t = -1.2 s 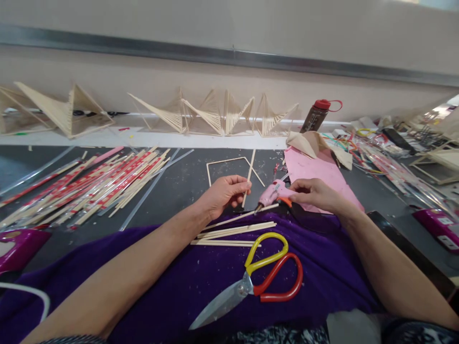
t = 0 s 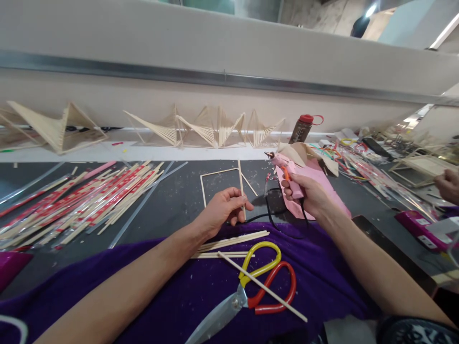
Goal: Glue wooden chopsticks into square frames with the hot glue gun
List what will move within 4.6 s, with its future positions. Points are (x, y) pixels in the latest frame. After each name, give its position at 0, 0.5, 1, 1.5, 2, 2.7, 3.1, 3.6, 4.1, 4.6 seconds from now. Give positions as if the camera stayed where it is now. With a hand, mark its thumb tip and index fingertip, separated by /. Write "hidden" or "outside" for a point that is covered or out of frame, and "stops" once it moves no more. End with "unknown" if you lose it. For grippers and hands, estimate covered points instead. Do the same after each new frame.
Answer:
short wooden chopstick: (242, 191) (237, 185) (230, 179) (220, 180) (225, 189) stops
pink hot glue gun: (286, 166) (256, 155) (261, 157) (267, 164) (270, 162) stops
left hand: (250, 199)/(246, 202) (246, 194)/(242, 197) (237, 187)/(236, 190) (226, 187)/(226, 183) (229, 189)/(233, 190) stops
right hand: (290, 176)/(286, 176) (264, 171)/(261, 168) (265, 172)/(263, 170) (268, 170)/(260, 176) (272, 167)/(265, 178) (274, 167)/(272, 179) stops

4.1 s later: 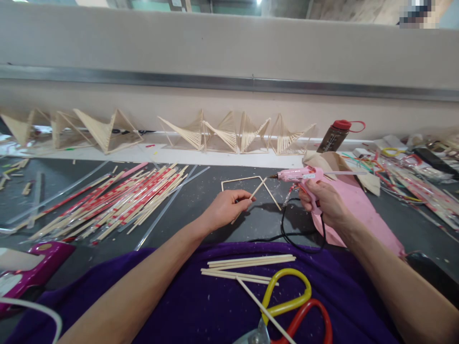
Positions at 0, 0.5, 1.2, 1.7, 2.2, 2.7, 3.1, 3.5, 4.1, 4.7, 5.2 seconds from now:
short wooden chopstick: (250, 199) (249, 199) (249, 199) (251, 198) (224, 173) (225, 177) (227, 178) (227, 179) (227, 179) (227, 179) (236, 186)
pink hot glue gun: (304, 177) (303, 178) (302, 177) (300, 179) (289, 187) (289, 187) (290, 187) (290, 187) (289, 188) (289, 188) (293, 181)
left hand: (251, 202)/(256, 203) (251, 202)/(256, 203) (252, 202)/(254, 204) (254, 199)/(259, 200) (227, 173)/(229, 173) (227, 175)/(229, 177) (228, 176)/(230, 178) (229, 177)/(231, 178) (230, 177)/(232, 179) (229, 178)/(231, 179) (241, 185)/(242, 188)
right hand: (306, 181)/(304, 193) (305, 182)/(304, 195) (304, 183)/(304, 198) (301, 184)/(300, 200) (292, 193)/(282, 207) (292, 194)/(290, 212) (292, 195)/(294, 211) (291, 195)/(294, 212) (290, 195)/(294, 212) (290, 196)/(293, 213) (298, 188)/(285, 197)

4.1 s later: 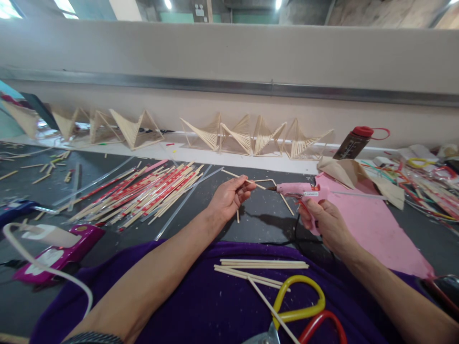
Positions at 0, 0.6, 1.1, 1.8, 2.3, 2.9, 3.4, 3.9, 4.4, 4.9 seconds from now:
short wooden chopstick: (243, 179) (243, 179) (251, 186) (251, 184) (253, 184) (263, 188) (274, 204) (271, 212) (270, 215) (271, 216)
pink hot glue gun: (306, 192) (306, 192) (309, 185) (316, 179) (326, 179) (354, 195) (356, 199) stops
left hand: (246, 178)/(248, 180) (244, 178)/(247, 179) (256, 186)/(257, 189) (256, 185)/(258, 188) (258, 183)/(258, 186) (266, 193)/(269, 189) (272, 209)/(275, 203) (268, 214)/(267, 217) (268, 216)/(265, 219) (271, 217)/(267, 220)
right hand: (307, 199)/(309, 217) (306, 200)/(309, 218) (315, 193)/(300, 201) (319, 202)/(309, 188) (325, 192)/(320, 186) (358, 199)/(375, 211) (295, 204)/(292, 206) (301, 207)/(299, 208) (299, 211)/(295, 210) (297, 212)/(294, 210)

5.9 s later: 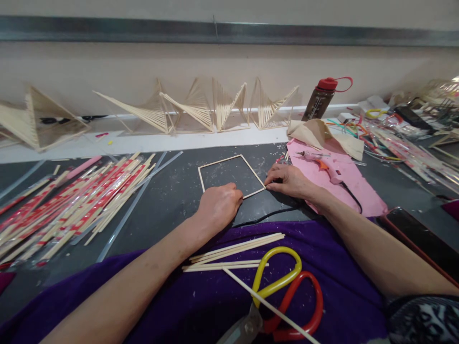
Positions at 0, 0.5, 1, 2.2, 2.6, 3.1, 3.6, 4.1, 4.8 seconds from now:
short wooden chopstick: (242, 198) (243, 198) (243, 198) (238, 205) stops
left hand: (241, 198)/(238, 204) (241, 197)/(236, 205) (243, 199)/(237, 205) (204, 186)/(218, 189) (206, 198)/(215, 201) (208, 204)/(211, 207) (209, 204)/(211, 208) (210, 210)/(215, 209) (210, 210)/(213, 211)
right hand: (268, 187)/(265, 187) (268, 186)/(266, 189) (266, 186)/(265, 189) (239, 207)/(237, 206) (238, 206)/(238, 205) (238, 205)/(238, 204) (239, 205)/(238, 205) (236, 207)/(234, 206) (233, 206)/(233, 209)

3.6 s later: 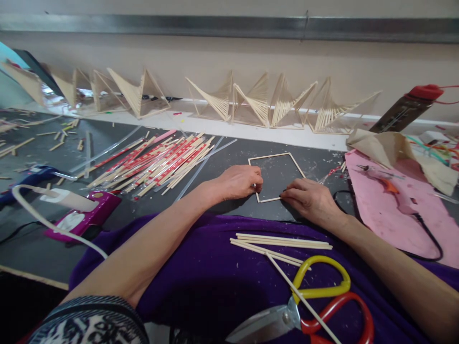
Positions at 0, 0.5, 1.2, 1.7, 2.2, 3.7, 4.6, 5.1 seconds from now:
left hand: (257, 189)/(258, 193) (258, 194)/(261, 195) (258, 194)/(259, 196) (258, 194)/(259, 197) (259, 192)/(259, 195) (256, 200)/(256, 198) (289, 199)/(284, 197) (298, 197)/(290, 197)
right hand: (286, 198)/(283, 199) (283, 199)/(280, 198) (280, 197)/(277, 201) (281, 197)/(277, 200) (290, 190)/(283, 191) (315, 199)/(308, 197) (310, 179)/(305, 174) (310, 184)/(304, 179)

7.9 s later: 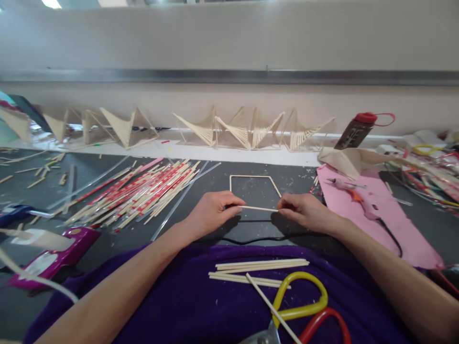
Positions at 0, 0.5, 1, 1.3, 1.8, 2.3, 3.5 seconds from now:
short wooden chopstick: (260, 208) (262, 203) (247, 198) (245, 199) (244, 207) (255, 248) (252, 247)
left hand: (241, 208)/(246, 208) (241, 205)/(243, 205) (241, 195)/(242, 193) (246, 198)/(245, 195) (245, 198)/(247, 198) (268, 233)/(267, 240) (266, 233)/(267, 245)
right hand: (282, 213)/(282, 215) (292, 204)/(287, 206) (272, 212)/(273, 214) (271, 211)/(273, 214) (274, 212)/(275, 215) (276, 209)/(269, 201) (303, 187)/(304, 187)

